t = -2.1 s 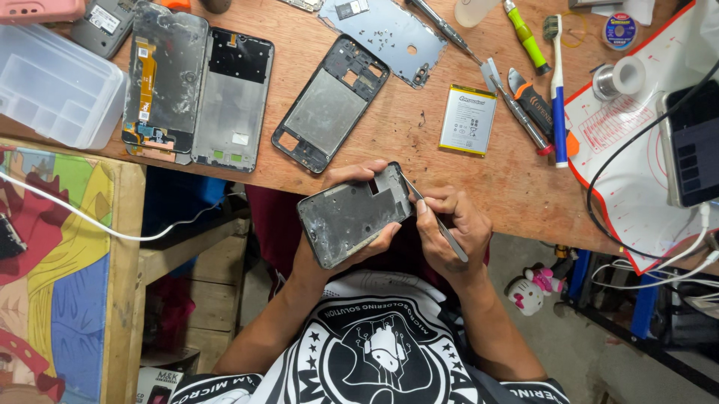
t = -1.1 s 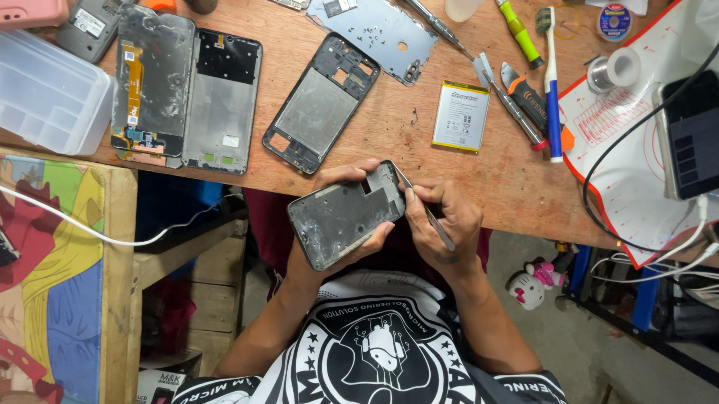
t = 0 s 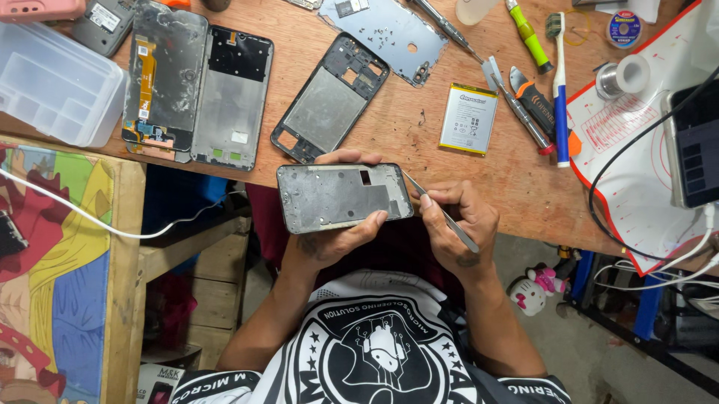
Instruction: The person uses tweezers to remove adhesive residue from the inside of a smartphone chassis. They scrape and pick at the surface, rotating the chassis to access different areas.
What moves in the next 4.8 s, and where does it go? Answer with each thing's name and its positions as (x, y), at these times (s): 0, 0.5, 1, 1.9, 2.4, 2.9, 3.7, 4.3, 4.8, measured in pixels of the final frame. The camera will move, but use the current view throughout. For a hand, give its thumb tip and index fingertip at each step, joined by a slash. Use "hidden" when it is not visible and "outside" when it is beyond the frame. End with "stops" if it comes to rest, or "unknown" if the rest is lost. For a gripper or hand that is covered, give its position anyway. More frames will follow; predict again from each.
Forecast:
black smartphone chassis: (344, 196) (349, 197) (348, 203) (363, 223) (358, 223) (358, 223) (356, 222) (348, 214) (353, 247)
metal tweezers: (443, 213) (440, 214) (435, 213) (432, 219) (429, 217) (435, 213) (428, 219) (453, 194) (463, 193)
left hand: (382, 215)/(357, 156) (390, 216)/(365, 156) (390, 218)/(370, 162) (406, 230)/(379, 176) (403, 228)/(373, 177) (403, 231)/(370, 177) (400, 232)/(369, 180) (389, 232)/(362, 173) (403, 272)/(383, 205)
right hand: (427, 198)/(432, 199) (424, 196)/(428, 199) (417, 196)/(425, 197) (414, 199)/(420, 196) (413, 197)/(419, 195) (419, 192)/(425, 192) (413, 195)/(423, 198) (436, 188)/(439, 170) (430, 197)/(437, 189)

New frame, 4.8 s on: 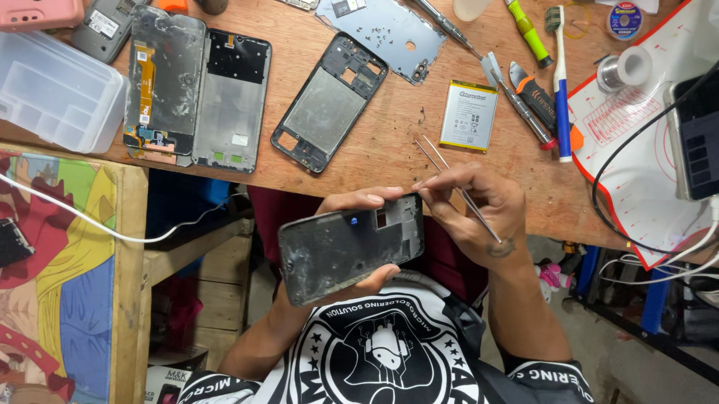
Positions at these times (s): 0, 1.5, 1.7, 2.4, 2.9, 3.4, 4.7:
black smartphone chassis: (351, 246) (343, 241) (336, 235) (354, 257) (333, 242) (325, 229) (395, 168)
metal tweezers: (461, 191) (476, 193) (488, 193) (454, 195) (460, 195) (452, 191) (511, 170)
left hand: (401, 270)/(379, 203) (390, 274)/(366, 198) (382, 263)/(358, 192) (397, 276)/(382, 211) (383, 270)/(359, 195) (369, 263)/(347, 185) (286, 317)/(208, 256)
right hand: (428, 195)/(435, 187) (441, 195)/(465, 184) (450, 193)/(475, 182) (413, 196)/(436, 187) (425, 204)/(446, 187) (424, 197)/(434, 183) (477, 159)/(499, 153)

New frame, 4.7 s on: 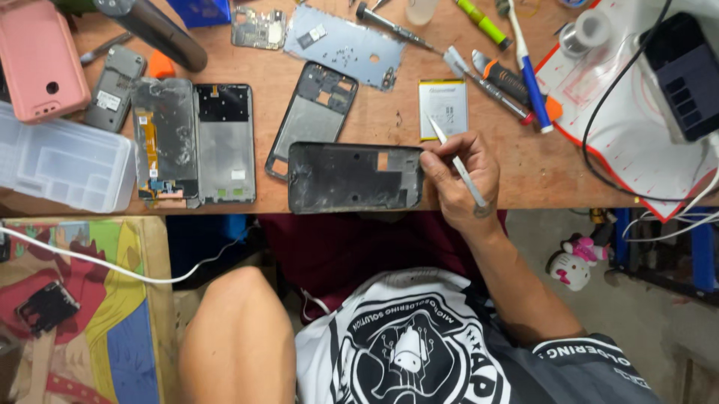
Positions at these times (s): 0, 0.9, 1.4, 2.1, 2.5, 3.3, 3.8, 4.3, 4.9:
black smartphone chassis: (355, 177) (343, 195) (328, 192) (307, 187) (307, 191) (298, 198) (293, 201) (321, 216) (353, 224)
metal tweezers: (458, 164) (447, 177) (444, 159) (421, 190) (432, 174) (402, 166) (407, 182) (412, 184) (399, 194)
left hand: (245, 307)/(182, 266) (382, 212)/(361, 170) (360, 193)/(356, 158) (335, 183)/(332, 151) (339, 184)/(328, 151) (331, 182)/(313, 149) (332, 184)/(306, 148) (372, 207)/(350, 166) (381, 223)/(349, 159)
right hand: (426, 159)/(444, 150) (413, 168)/(430, 158) (415, 148)/(425, 146) (402, 203)/(410, 189) (410, 170)/(419, 163) (373, 181)/(386, 159) (381, 191)/(392, 172) (382, 181)/(391, 175) (377, 191)/(385, 184)

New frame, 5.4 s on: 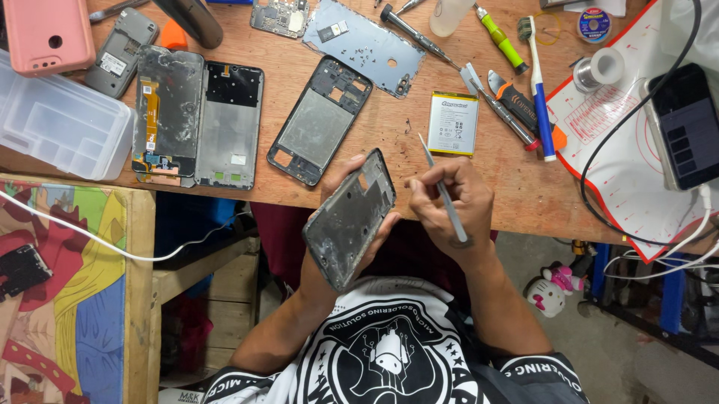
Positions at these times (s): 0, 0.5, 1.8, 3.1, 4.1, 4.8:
black smartphone chassis: (349, 219) (370, 235) (364, 166) (349, 151) (354, 206) (359, 221)
metal tweezers: (444, 190) (446, 182) (475, 182) (449, 233) (463, 193) (444, 235)
left hand: (394, 218)/(370, 176) (388, 241)/(361, 205) (364, 175)/(357, 150) (367, 184)/(347, 171) (396, 232)/(368, 170) (399, 236)/(368, 178)
right hand: (415, 182)/(430, 180) (424, 185)/(434, 169) (459, 168)/(458, 161) (427, 221)/(435, 211) (455, 188)/(451, 159) (437, 223)/(437, 218)

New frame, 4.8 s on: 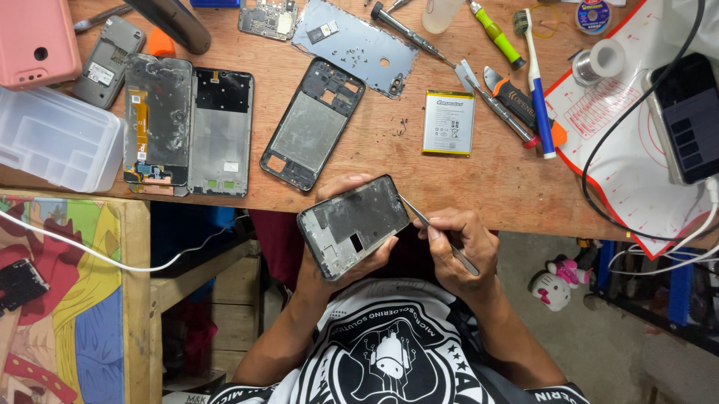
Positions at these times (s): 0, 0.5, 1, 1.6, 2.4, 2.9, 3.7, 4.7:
metal tweezers: (440, 237) (440, 234) (423, 225) (439, 236) (415, 228) (420, 245) (439, 232) (418, 238)
left hand: (394, 240)/(360, 183) (393, 241)/(362, 187) (392, 238)/(361, 189) (396, 241)/(360, 190) (401, 244)/(366, 197) stops
right hand: (433, 225)/(434, 221) (432, 222)/(433, 218) (414, 227)/(421, 221) (429, 226)/(432, 221) (411, 238)/(414, 233) (409, 234)/(410, 226) (425, 222)/(427, 218) (407, 228)/(411, 226)

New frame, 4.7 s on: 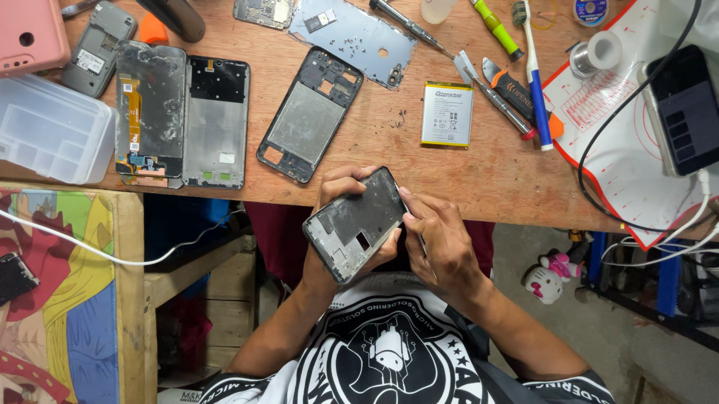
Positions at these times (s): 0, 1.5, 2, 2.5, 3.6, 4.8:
black smartphone chassis: (355, 224) (353, 223) (354, 224) (353, 222) (355, 250) (389, 263)
metal tweezers: (417, 231) (415, 222) (440, 221) (437, 224) (469, 221) (418, 202)
left hand: (400, 235)/(362, 190) (397, 231)/(357, 190) (396, 230)/(357, 189) (399, 234)/(358, 188) (404, 255)/(364, 209) (413, 264)/(403, 218)
right hand: (405, 221)/(410, 219) (402, 217)/(412, 215) (425, 208)/(425, 205) (422, 207)/(425, 204) (435, 187)/(430, 194) (406, 209)/(409, 195)

